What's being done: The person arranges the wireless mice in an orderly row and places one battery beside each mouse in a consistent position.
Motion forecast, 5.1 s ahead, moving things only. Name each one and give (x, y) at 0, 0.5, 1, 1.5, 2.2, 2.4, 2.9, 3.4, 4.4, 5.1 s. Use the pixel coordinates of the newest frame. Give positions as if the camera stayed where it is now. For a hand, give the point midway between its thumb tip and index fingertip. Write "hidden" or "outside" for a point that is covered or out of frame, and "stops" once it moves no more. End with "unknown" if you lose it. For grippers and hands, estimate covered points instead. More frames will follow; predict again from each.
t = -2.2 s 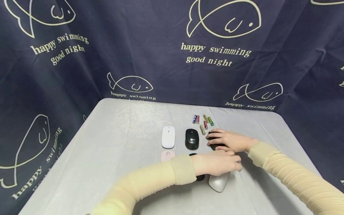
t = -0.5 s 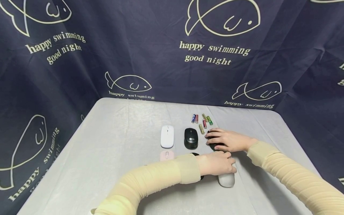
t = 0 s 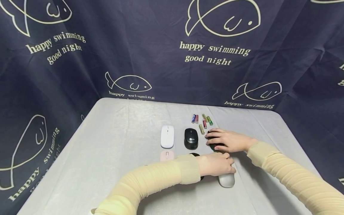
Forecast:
left hand: (232, 174) (231, 170) (222, 150) (201, 136) (178, 131) (177, 136) (174, 143) stops
right hand: (215, 146) (215, 146) (215, 146) (215, 147) (215, 148) (214, 147) (214, 146) (212, 142) (204, 130) (203, 132)

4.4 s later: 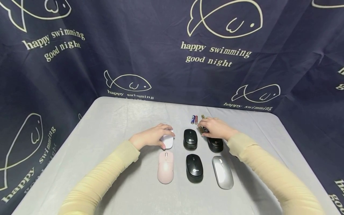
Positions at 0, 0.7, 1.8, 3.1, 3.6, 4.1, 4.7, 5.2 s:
gold battery: (200, 130) (201, 129) (197, 128) (183, 131) (180, 135) (179, 138) stops
right hand: (203, 131) (203, 133) (199, 130) (184, 132) (181, 137) (181, 140) stops

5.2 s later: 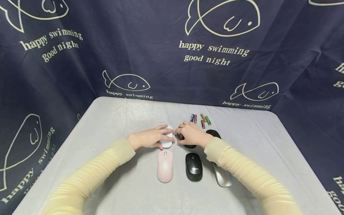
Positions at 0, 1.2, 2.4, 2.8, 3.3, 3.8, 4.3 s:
right hand: (179, 140) (188, 122) (193, 120) stops

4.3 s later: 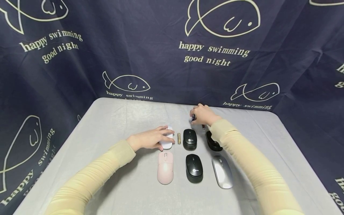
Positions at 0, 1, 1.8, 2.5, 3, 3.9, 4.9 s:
blue battery: (193, 117) (201, 121) (203, 129) (202, 138) stops
right hand: (195, 121) (201, 126) (204, 132) (204, 141) (204, 143) (204, 143) (204, 132)

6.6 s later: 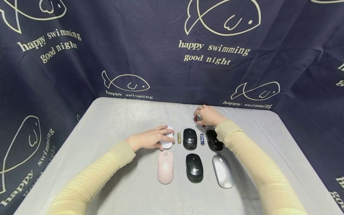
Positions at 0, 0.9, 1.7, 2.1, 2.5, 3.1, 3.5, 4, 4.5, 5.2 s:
red battery: (196, 119) (196, 119) (197, 119) (199, 116) (202, 115) (208, 114) (214, 118) (221, 124) (225, 131) (226, 139)
right hand: (199, 121) (199, 122) (199, 122) (201, 120) (204, 118) (211, 118) (217, 121) (224, 126) (229, 133) (230, 141)

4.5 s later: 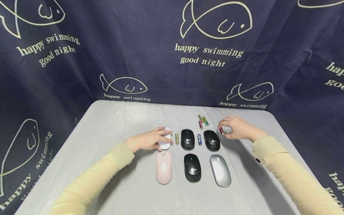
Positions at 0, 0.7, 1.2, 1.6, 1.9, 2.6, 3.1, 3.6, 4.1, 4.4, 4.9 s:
red battery: (221, 131) (223, 138) stops
right hand: (225, 132) (226, 140) (227, 142) (226, 142) (225, 142) (220, 133) (210, 128) (206, 125) (204, 127) stops

